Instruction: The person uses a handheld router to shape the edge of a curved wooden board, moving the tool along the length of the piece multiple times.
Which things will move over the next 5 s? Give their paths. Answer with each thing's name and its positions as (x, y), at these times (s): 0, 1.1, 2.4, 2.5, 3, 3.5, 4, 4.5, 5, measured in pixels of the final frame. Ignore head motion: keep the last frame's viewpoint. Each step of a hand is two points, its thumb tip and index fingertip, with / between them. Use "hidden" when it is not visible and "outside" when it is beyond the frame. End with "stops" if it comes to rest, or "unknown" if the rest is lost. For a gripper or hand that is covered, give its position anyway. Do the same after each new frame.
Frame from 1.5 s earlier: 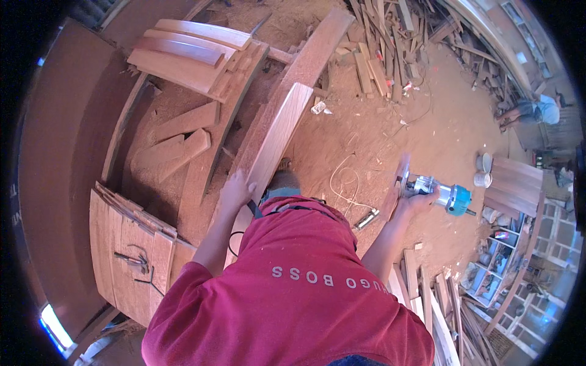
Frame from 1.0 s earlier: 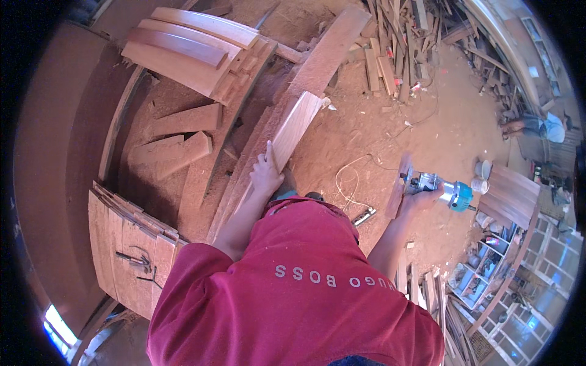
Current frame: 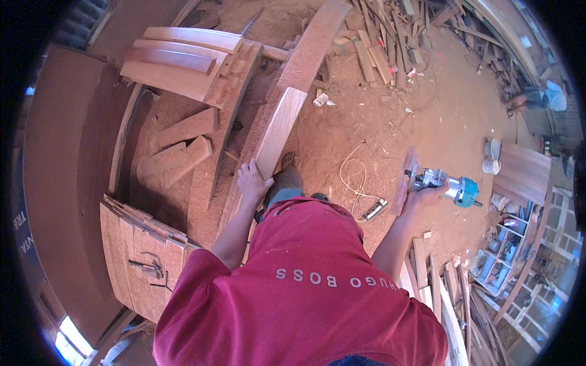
teal handheld router with edge guide: (446, 187) (386, 259) (258, 254) (260, 256) (258, 262) (269, 236) (274, 202) (282, 174) (290, 150)
curved wooden board: (271, 151) (253, 201) (256, 212) (255, 211) (260, 206) (259, 207) (257, 207) (257, 205) (259, 199)
left hand: (271, 180)/(251, 158) (254, 241)/(234, 220) (253, 182)/(255, 168) stops
right hand: (449, 180)/(443, 173) (399, 260)/(390, 244) (238, 246)/(252, 241) (240, 249)/(255, 242) (240, 253)/(262, 244) (250, 229)/(268, 227) (252, 198)/(276, 198) (262, 172)/(288, 170) (267, 150)/(297, 144)

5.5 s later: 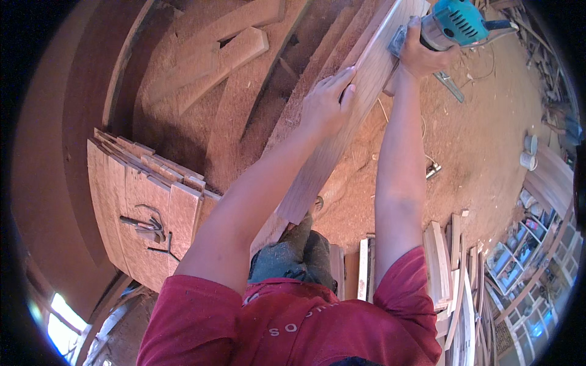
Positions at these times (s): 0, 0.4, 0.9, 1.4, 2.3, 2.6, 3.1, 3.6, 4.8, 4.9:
teal handheld router with edge guide: (441, 29) (450, 18) (452, 5) outside outside (411, 89) (307, 237) (376, 148) (371, 162) (339, 202)
curved wooden board: (353, 110) (356, 104) (357, 100) (358, 97) (362, 94) (346, 107) (338, 126) (329, 131) (327, 139) (337, 132)
right hand: (406, 18)/(447, 33) (416, 6)/(463, 24) outside/(462, 13) outside/(462, 6) outside (367, 88)/(421, 89) (315, 223)/(321, 206) (331, 142)/(372, 142) (322, 157)/(366, 155) (311, 180)/(349, 177)

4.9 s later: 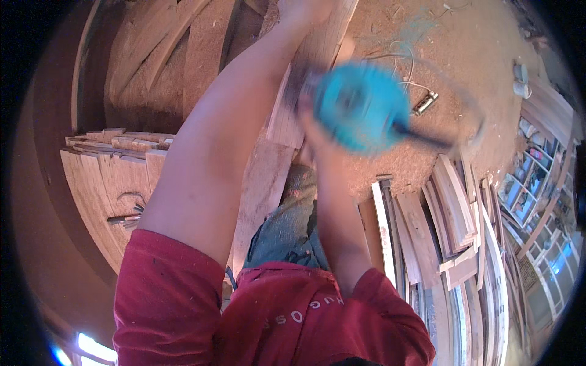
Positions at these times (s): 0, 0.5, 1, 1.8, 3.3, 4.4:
teal handheld router with edge guide: (350, 104) (317, 184) (355, 92) outside outside (332, 163)
curved wooden board: (325, 38) (326, 43) (327, 35) (327, 34) (334, 16) (323, 35)
right hand: (309, 86)/(356, 70) (307, 164)/(332, 147) (316, 78)/(349, 58) outside outside (283, 158)/(325, 120)

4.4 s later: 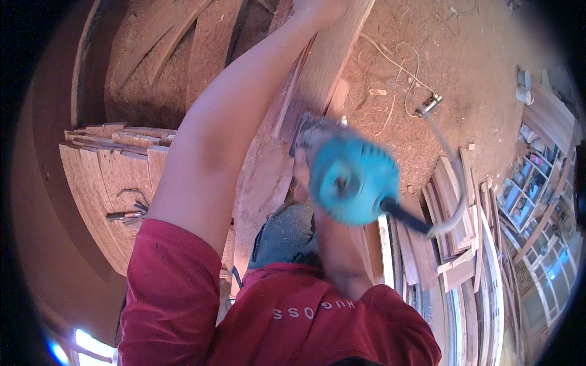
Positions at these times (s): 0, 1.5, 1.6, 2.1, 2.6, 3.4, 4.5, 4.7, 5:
teal handheld router with edge guide: (342, 167) (367, 125) (371, 115) (388, 53) (410, 10) outside (415, 17) outside outside
curved wooden board: (337, 37) (344, 30) (348, 27) (343, 17) (349, 1) outside outside outside outside
left hand: outside (322, 25)/(327, 12) (322, 26)/(327, 13) (322, 30)/(324, 14) (328, 35)/(327, 15) (325, 41)/(324, 14) unknown
right hand: (292, 159)/(337, 123) (313, 104)/(366, 82) (319, 92)/(369, 72) (343, 40)/(380, 29) outside outside outside outside outside

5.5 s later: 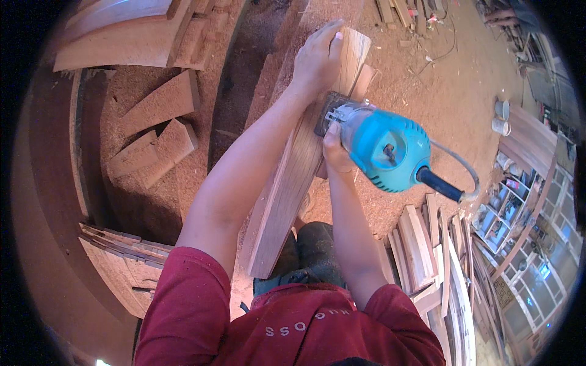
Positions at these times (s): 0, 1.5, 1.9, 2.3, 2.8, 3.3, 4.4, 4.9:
teal handheld router with edge guide: (374, 140) (392, 50) (380, 39) (384, 28) (409, 42) (449, 194) (453, 196) (454, 163)
curved wooden board: (307, 142) (305, 133) (307, 125) (310, 127) (308, 138) (283, 155) (326, 260) (438, 184)
left hand: (337, 36)/(336, 23) (332, 37)/(330, 25) (324, 42)/(325, 26) (320, 43)/(321, 26) (323, 32)/(315, 11) (294, 187)/(266, 149) (316, 311)/(293, 232) (389, 289)/(390, 217)
right hand: (329, 125)/(374, 110) (346, 42)/(384, 32) (325, 43)/(375, 32) (342, 28)/(389, 23) (410, 18)/(420, 23) (464, 190)/(447, 173) (462, 166)/(455, 175) (463, 159)/(454, 146)

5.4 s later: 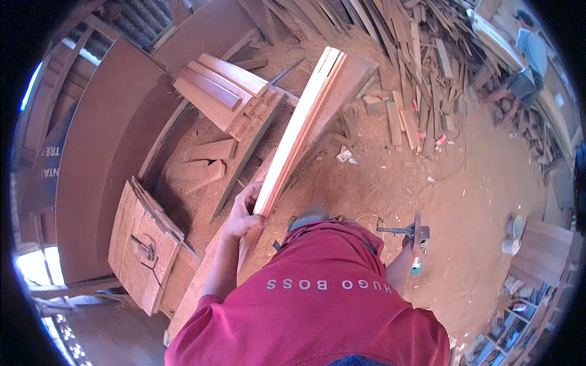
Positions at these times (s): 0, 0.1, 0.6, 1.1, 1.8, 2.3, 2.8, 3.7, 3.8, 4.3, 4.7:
teal handheld router with edge guide: (418, 242) (412, 237) (417, 234) (412, 236) (408, 223) (406, 209) (395, 191) (394, 186) (388, 189) (396, 199) (394, 198)
curved wooden board: (279, 174) (272, 177) (278, 174) (280, 172) (275, 179) (147, 102) (172, 108) (198, 127) (200, 135) (207, 127) (204, 136)
left hand: (266, 222)/(271, 186) (264, 223)/(265, 186) (272, 226)/(263, 189) (277, 222)/(265, 185) (264, 184)/(273, 185) (116, 101)/(134, 86) (132, 139)/(140, 120) (150, 158)/(164, 145) (149, 164)/(163, 152) (150, 152)/(163, 144) (186, 133)/(199, 126)
right hand: (428, 226)/(422, 229) (420, 221)/(414, 227) (418, 213)/(414, 222) (419, 218)/(411, 223) (406, 197)/(403, 209) (401, 187)/(401, 202) (390, 178)/(389, 181) (388, 165)/(390, 178) (380, 167)/(385, 181) (391, 176)/(394, 188) (389, 175)/(392, 187)

